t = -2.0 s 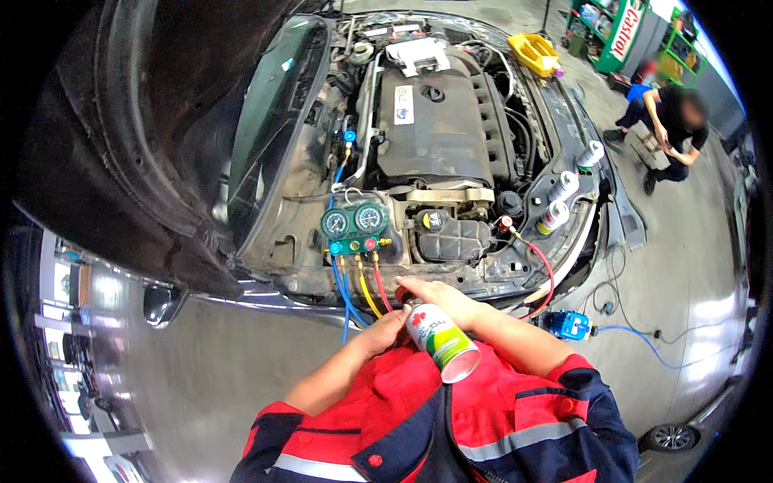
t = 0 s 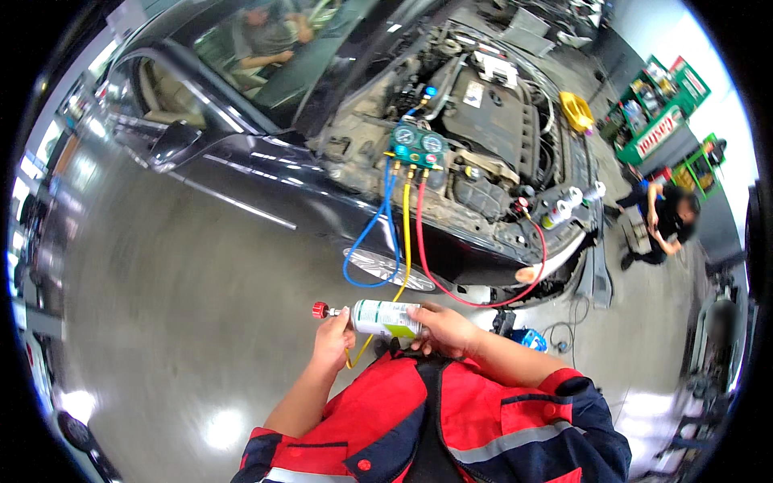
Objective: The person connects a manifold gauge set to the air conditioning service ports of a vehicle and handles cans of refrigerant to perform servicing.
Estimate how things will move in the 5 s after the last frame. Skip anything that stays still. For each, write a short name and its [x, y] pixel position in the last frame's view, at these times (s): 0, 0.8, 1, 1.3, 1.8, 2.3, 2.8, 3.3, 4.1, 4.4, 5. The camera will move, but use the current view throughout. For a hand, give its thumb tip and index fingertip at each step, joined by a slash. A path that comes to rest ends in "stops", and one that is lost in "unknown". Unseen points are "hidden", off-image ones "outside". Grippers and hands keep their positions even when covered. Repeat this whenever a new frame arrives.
white and green refrigerant can: [386, 319] [522, 298] [547, 297] [546, 315] [500, 369] [485, 348] hidden hidden hidden hidden hidden
white and green refrigerant can: [557, 215] [557, 215] [557, 215] [557, 215] [557, 215] [557, 215] [557, 215] [563, 208] [524, 255] [529, 248] [536, 251]
red-knobbed can tap on yellow hose: [331, 312] [453, 279] [482, 265] [502, 267] [444, 301] [419, 305] [455, 288] [474, 258] [464, 237] [453, 240] [455, 248]
left hand: [343, 308]/[349, 324] [462, 278]/[465, 288] [491, 266]/[492, 277] [509, 271]/[507, 284] [450, 314]/[441, 321] [424, 319]/[415, 323] [459, 287]/[463, 303] [469, 255]/[491, 270] [477, 241]/[483, 246] [474, 246]/[471, 245] [469, 248]/[476, 264]
right hand: [406, 330]/[410, 308] [531, 301]/[517, 294] [549, 299]/[535, 290] [550, 320]/[538, 321] [493, 367]/[490, 377] [468, 362]/[465, 370] [552, 277]/[558, 271] [555, 214]/[565, 197] [538, 289]/[528, 233] [540, 279]/[540, 235] [574, 252]/[531, 238]

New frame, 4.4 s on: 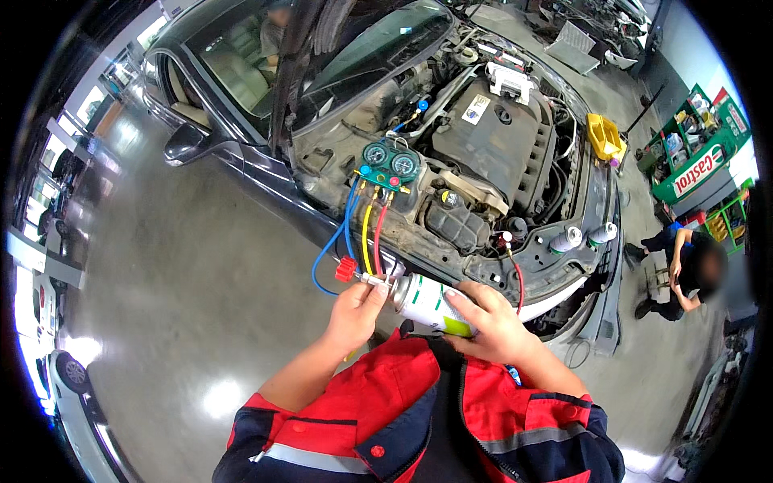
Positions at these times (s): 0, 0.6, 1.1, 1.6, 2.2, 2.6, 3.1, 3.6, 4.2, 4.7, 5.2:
white and green refrigerant can: [435, 304] [441, 311] [452, 306] [449, 311] [453, 307] [450, 308] [450, 313] [450, 310] [443, 308] [441, 307] [446, 313]
red-knobbed can tap on yellow hose: [364, 277] [359, 285] [369, 289] [367, 289] [370, 292] [370, 289] [369, 294] [366, 291] [361, 285] [363, 282] [365, 293]
left hand: [382, 287]/[389, 284] [372, 289]/[385, 305] [384, 295]/[399, 306] [382, 295]/[400, 294] [389, 300]/[404, 290] [383, 293]/[402, 295] [381, 296]/[397, 309] [374, 288]/[399, 291] [366, 282]/[391, 287] [369, 277]/[389, 290] [382, 293]/[398, 291]
right hand: [454, 339]/[449, 293] [492, 322]/[454, 291] [481, 305]/[451, 308] [480, 305]/[456, 299] [483, 308]/[457, 295] [478, 318]/[455, 288] [486, 321]/[460, 289] [490, 316]/[463, 292] [486, 337]/[471, 309] [467, 335]/[482, 289] [470, 326]/[470, 302]

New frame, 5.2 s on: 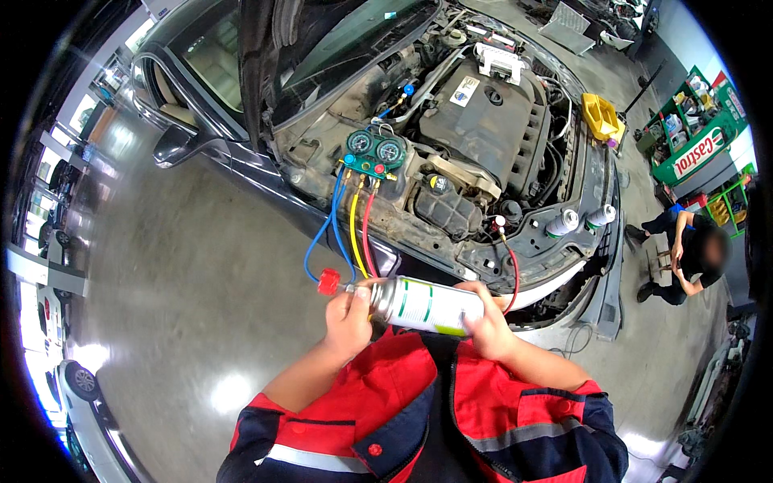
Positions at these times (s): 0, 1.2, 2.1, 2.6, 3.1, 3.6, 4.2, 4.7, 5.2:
white and green refrigerant can: [430, 307] [425, 304] [419, 302] [427, 305] [415, 308] [408, 283] [325, 287] [312, 282] [308, 280]
red-knobbed can tap on yellow hose: [347, 287] [349, 289] [351, 275] [353, 303] [351, 295] [365, 270] [406, 314] [393, 307] [392, 303]
left hand: [363, 288]/[381, 284] [365, 293]/[369, 305] [361, 282]/[367, 295] [385, 329]/[389, 330] [377, 308]/[382, 306] [394, 297]/[367, 268] [321, 319]/[368, 281] [301, 304]/[354, 276] [298, 302]/[352, 273]
right hand: [456, 320]/[456, 294] [443, 316]/[451, 283] [449, 293]/[442, 297] [455, 295]/[448, 291] [442, 296]/[438, 299] [434, 297]/[423, 289] [404, 327]/[400, 301] [412, 314]/[401, 300] [406, 320]/[401, 297]

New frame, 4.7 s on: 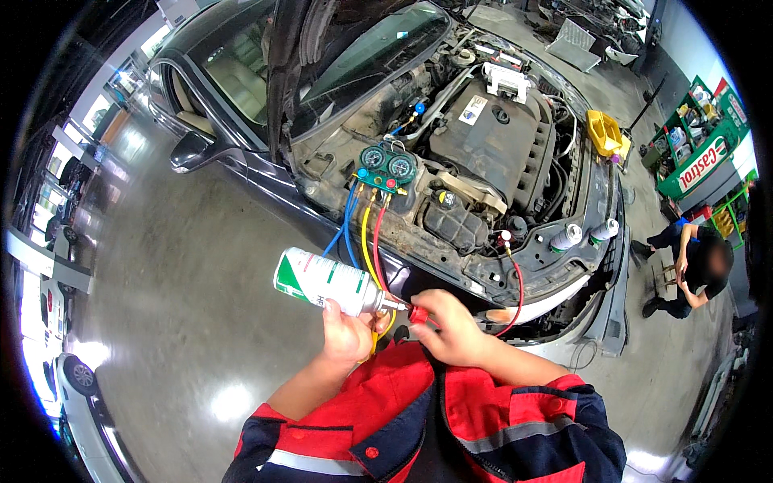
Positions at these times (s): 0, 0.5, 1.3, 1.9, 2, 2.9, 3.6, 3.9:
white and green refrigerant can: [326, 283] [322, 281] [329, 275] [330, 274] [329, 275] [329, 275] [338, 271] [335, 269]
left hand: [315, 302]/[366, 279] [313, 300]/[364, 277] [320, 292]/[371, 275] [318, 287]/[371, 276] [316, 289]/[369, 277] [313, 288]/[369, 277] [328, 282]/[376, 284] [327, 281]/[374, 281]
right hand: [420, 315]/[410, 303] [415, 320]/[411, 299] [416, 317]/[414, 306] [420, 309]/[408, 309] [421, 309]/[411, 297] [398, 328]/[408, 303] [403, 319]/[404, 311] [406, 302]/[404, 313]

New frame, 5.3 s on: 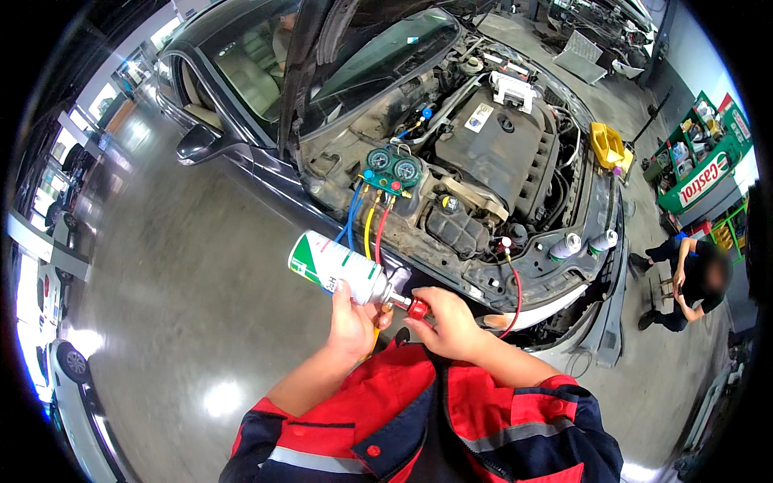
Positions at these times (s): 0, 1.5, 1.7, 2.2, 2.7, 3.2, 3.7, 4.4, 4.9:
white and green refrigerant can: [337, 268] [325, 275] [325, 281] [288, 307] [222, 289] [200, 262] [194, 232] [225, 189] [245, 184]
red-knobbed can tap on yellow hose: [405, 303] [399, 304] [399, 307] [362, 318] [278, 310] [249, 284] [238, 251] [268, 220] [288, 220]
left hand: [328, 276]/[375, 278] [318, 289]/[366, 281] [315, 297]/[363, 286] [283, 320]/[325, 302] [214, 301]/[254, 292] [190, 272]/[231, 265] [185, 241]/[223, 235] [212, 197]/[253, 203] [232, 193]/[273, 195]
right hand: [405, 316]/[413, 289] [412, 309]/[398, 308] [415, 311]/[397, 309] [382, 324]/[368, 318] [287, 321]/[283, 314] [257, 289]/[248, 289] [239, 264]/[243, 243] [271, 233]/[269, 225] [298, 222]/[288, 226]

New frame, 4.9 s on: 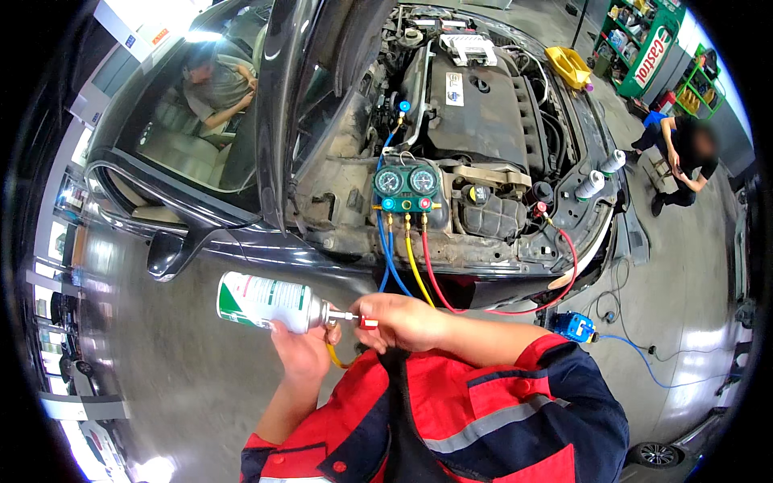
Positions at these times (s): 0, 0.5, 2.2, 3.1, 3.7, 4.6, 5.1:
white and green refrigerant can: [268, 303] [275, 301] [274, 313] [296, 328] [294, 330] [298, 335] [285, 335]
red-knobbed can tap on yellow hose: [349, 318] [358, 315] [358, 317] [368, 333] [367, 336] [362, 339] [350, 336]
left hand: [262, 325]/[308, 294] [269, 320]/[313, 294] [275, 322]/[316, 302] [302, 345]/[332, 327] [301, 347]/[332, 328] [316, 346]/[334, 337] [299, 343]/[316, 331]

